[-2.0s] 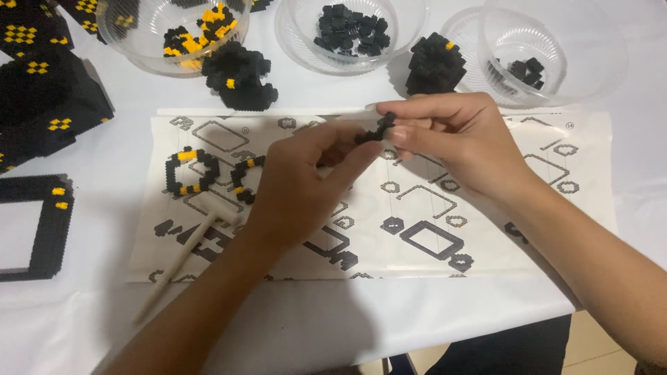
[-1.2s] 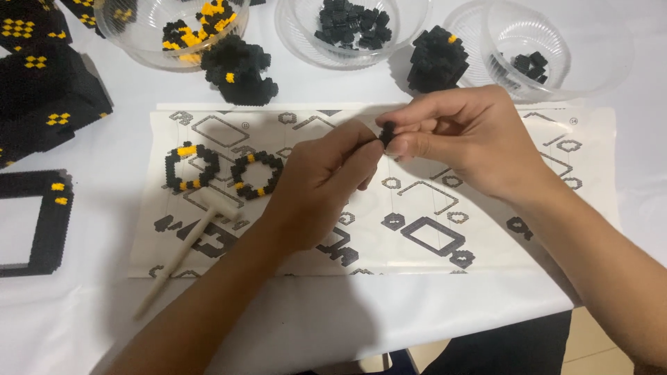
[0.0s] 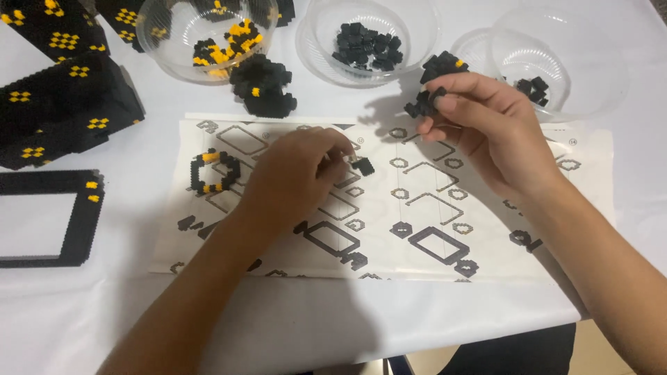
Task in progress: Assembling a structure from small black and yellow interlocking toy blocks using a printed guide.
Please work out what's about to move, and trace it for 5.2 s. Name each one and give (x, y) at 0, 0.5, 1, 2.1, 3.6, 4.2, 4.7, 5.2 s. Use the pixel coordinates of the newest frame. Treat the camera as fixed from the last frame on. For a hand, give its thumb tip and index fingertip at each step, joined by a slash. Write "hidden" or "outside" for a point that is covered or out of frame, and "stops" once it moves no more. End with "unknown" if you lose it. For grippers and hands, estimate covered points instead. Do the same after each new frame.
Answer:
stepped strip of black blocks: (425, 102) (411, 124) (402, 156) (445, 172) hidden hidden hidden hidden
small square black block piece: (363, 166) (361, 165) (374, 156) (332, 111) (386, 135) (384, 145) (378, 143) (377, 146)
left hand: (340, 165)/(348, 156) (351, 171)/(370, 147) (370, 158)/(373, 149) (339, 120)/(336, 108) (375, 142)/(381, 123) (375, 149)/(364, 138) (382, 162)/(370, 127) (387, 155)/(369, 134)
right hand: (442, 103)/(429, 91) (424, 116)/(409, 100) (406, 144)/(382, 142) (446, 162)/(442, 168) (395, 153)/(383, 137) (391, 166)/(384, 134) (396, 152)/(384, 133) (393, 159)/(384, 133)

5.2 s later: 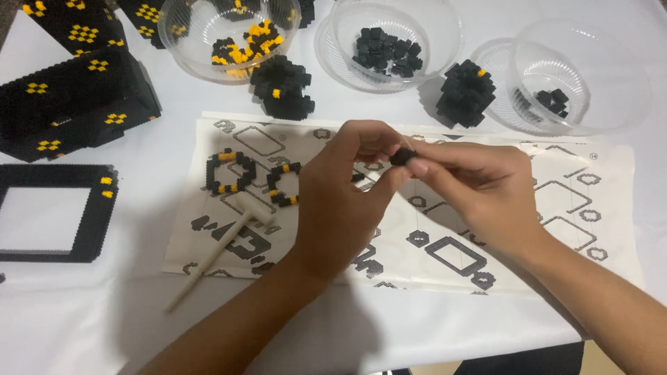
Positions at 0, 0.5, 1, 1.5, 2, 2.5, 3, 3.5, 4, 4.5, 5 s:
small white plastic mallet: (219, 246) (219, 246) (219, 246) (219, 246) (219, 246) (219, 246) (219, 246) (221, 243) (224, 241) (363, 191) (364, 186)
small square black block piece: (402, 155) (424, 178) (411, 151) (401, 162) (409, 166) (399, 170) (405, 173) (403, 161) (395, 173) (401, 181) (390, 183)
left hand: (412, 164)/(396, 143) (417, 166)/(415, 158) (416, 153)/(404, 125) (404, 168)/(400, 139) (407, 167)/(410, 146) (401, 172)/(419, 156) (389, 175)/(419, 180) (360, 190)/(358, 157) (213, 265)/(204, 237) (349, 219)/(362, 187) (334, 210)/(369, 165)
right hand: (416, 168)/(408, 142) (424, 189)/(431, 174) (415, 159)/(417, 138) (408, 160)/(395, 149) (423, 161)/(399, 159) (408, 177)/(401, 164) (410, 175)/(395, 160) (408, 162)/(398, 150) (401, 170)/(388, 169) (414, 184)/(380, 182) (418, 193)/(392, 189)

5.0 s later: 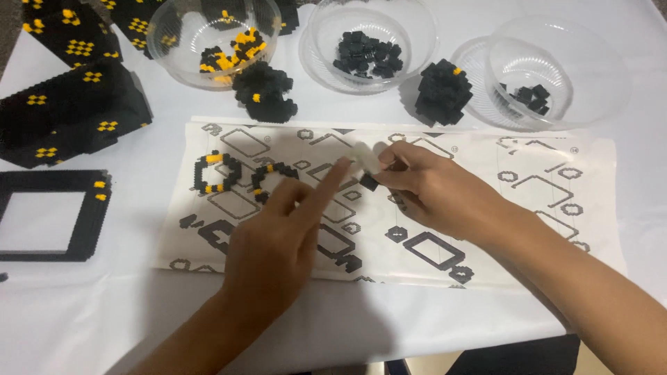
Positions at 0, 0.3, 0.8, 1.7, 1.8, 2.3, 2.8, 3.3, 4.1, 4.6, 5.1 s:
small white plastic mallet: (336, 183) (310, 163) (341, 157) (341, 159) (342, 161) (333, 159) (321, 138) (329, 158) hidden hidden (348, 140)
small square black block piece: (369, 181) (368, 181) (361, 178) (358, 178) (354, 179) (349, 178) (356, 179) (365, 165) (367, 167) (373, 158) (379, 164)
small narrow black brick: (336, 176) (336, 176) (349, 180) (350, 179) hidden hidden hidden hidden hidden hidden hidden
left hand: (311, 208)/(338, 163) (302, 177)/(307, 155) (337, 172)/(337, 151) (340, 175)/(335, 150) (341, 176)/(337, 152) (334, 165)/(333, 145) (317, 143)/(323, 132) (322, 157)/(329, 140) (355, 172)/(366, 151) (365, 172)/(364, 152) (374, 179)/(371, 159)
right hand: (396, 190)/(371, 187) (371, 200)/(356, 167) (369, 186)/(364, 158) (366, 185)/(357, 165) (361, 184)/(352, 172) (358, 188)/(356, 183) (365, 189)/(358, 177) (376, 176)/(368, 159) (385, 171)/(383, 127) (385, 169)/(378, 156) (387, 174)/(384, 172)

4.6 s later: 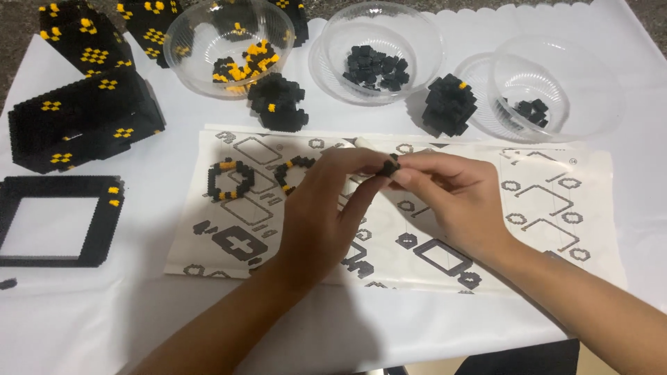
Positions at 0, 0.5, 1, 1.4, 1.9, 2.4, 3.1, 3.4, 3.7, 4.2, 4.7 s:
small square black block piece: (388, 167) (394, 172) (379, 166) (344, 141) (352, 151) (382, 170) (383, 167) (381, 166) (380, 166) (383, 169) (386, 174)
small narrow black brick: hidden hidden (356, 308) (356, 308) (363, 235) (394, 175) hidden hidden hidden hidden hidden
left hand: (382, 180)/(382, 161) (390, 187)/(388, 167) (378, 170)/(380, 160) (344, 148)/(353, 128) (359, 155)/(361, 141) (377, 174)/(388, 155) (381, 183)/(382, 150) (378, 179)/(379, 150) (378, 178)/(381, 151) (378, 180)/(383, 157) (382, 186)/(386, 161)
right hand: (396, 177)/(389, 165) (401, 182)/(398, 180) (390, 179)/(383, 191) (358, 337)/(337, 309) (365, 247)/(352, 234) (396, 189)/(392, 172) (402, 170)/(393, 152) (400, 172)/(391, 152) (395, 174)/(385, 150) (389, 187)/(386, 155) (397, 188)/(384, 158)

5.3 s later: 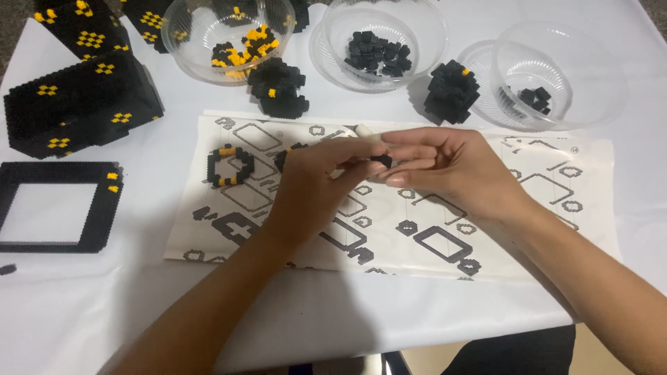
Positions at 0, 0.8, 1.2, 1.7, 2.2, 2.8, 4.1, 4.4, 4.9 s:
small white plastic mallet: (361, 134) (352, 153) (348, 162) (341, 152) (361, 176) (370, 177) (360, 180) (365, 173) (362, 161)
small square black block piece: (381, 160) (385, 164) (383, 169) (389, 169) stops
left hand: (378, 166)/(380, 150) (383, 173)/(369, 149) (344, 171)/(329, 137) (336, 173)/(335, 148) (351, 203)/(353, 178) (346, 232)/(366, 162) (335, 228)/(359, 162) (334, 223)/(368, 157) (341, 201)/(356, 147)
right hand: (394, 183)/(380, 142) (396, 175)/(391, 159) (392, 186)/(385, 163) (387, 181)/(385, 168) (394, 185)/(394, 184) (398, 182)/(404, 191) (397, 186)/(396, 186) (398, 185)/(396, 183) (401, 185)/(392, 173)

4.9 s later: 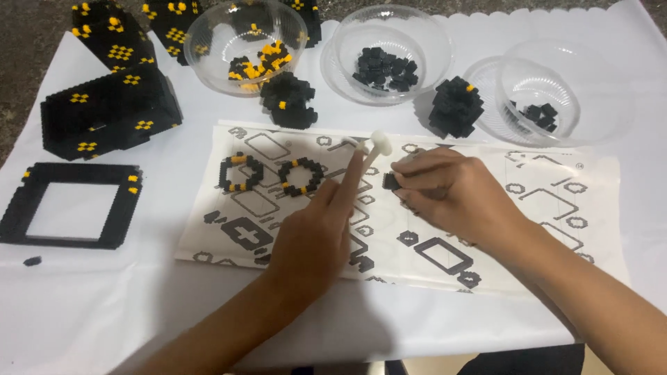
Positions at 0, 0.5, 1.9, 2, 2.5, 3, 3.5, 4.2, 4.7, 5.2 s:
small white plastic mallet: (362, 171) (354, 177) hidden hidden (360, 166) (354, 182) (348, 181) (354, 183) (362, 187) (365, 179)
small square black block piece: (391, 181) (393, 180) (385, 193) (383, 196) (381, 196) (403, 177) (393, 181) (390, 177) stops
left hand: (342, 208)/(356, 157) (342, 207)/(353, 161) (386, 207)/(380, 174) (381, 206)/(374, 178) (380, 207)/(373, 187) (358, 202)/(352, 175) (342, 190)/(355, 168) (349, 194)/(360, 171) (345, 207)/(370, 163) (342, 198)/(371, 153)
right hand: (401, 195)/(393, 183) (395, 201)/(389, 164) (383, 213)/(380, 163) (381, 214)/(377, 173) (376, 219)/(371, 198) (403, 198)/(399, 170) (397, 190)/(387, 167) (404, 187)/(396, 175) (400, 178)/(395, 175) (399, 171)/(417, 194)

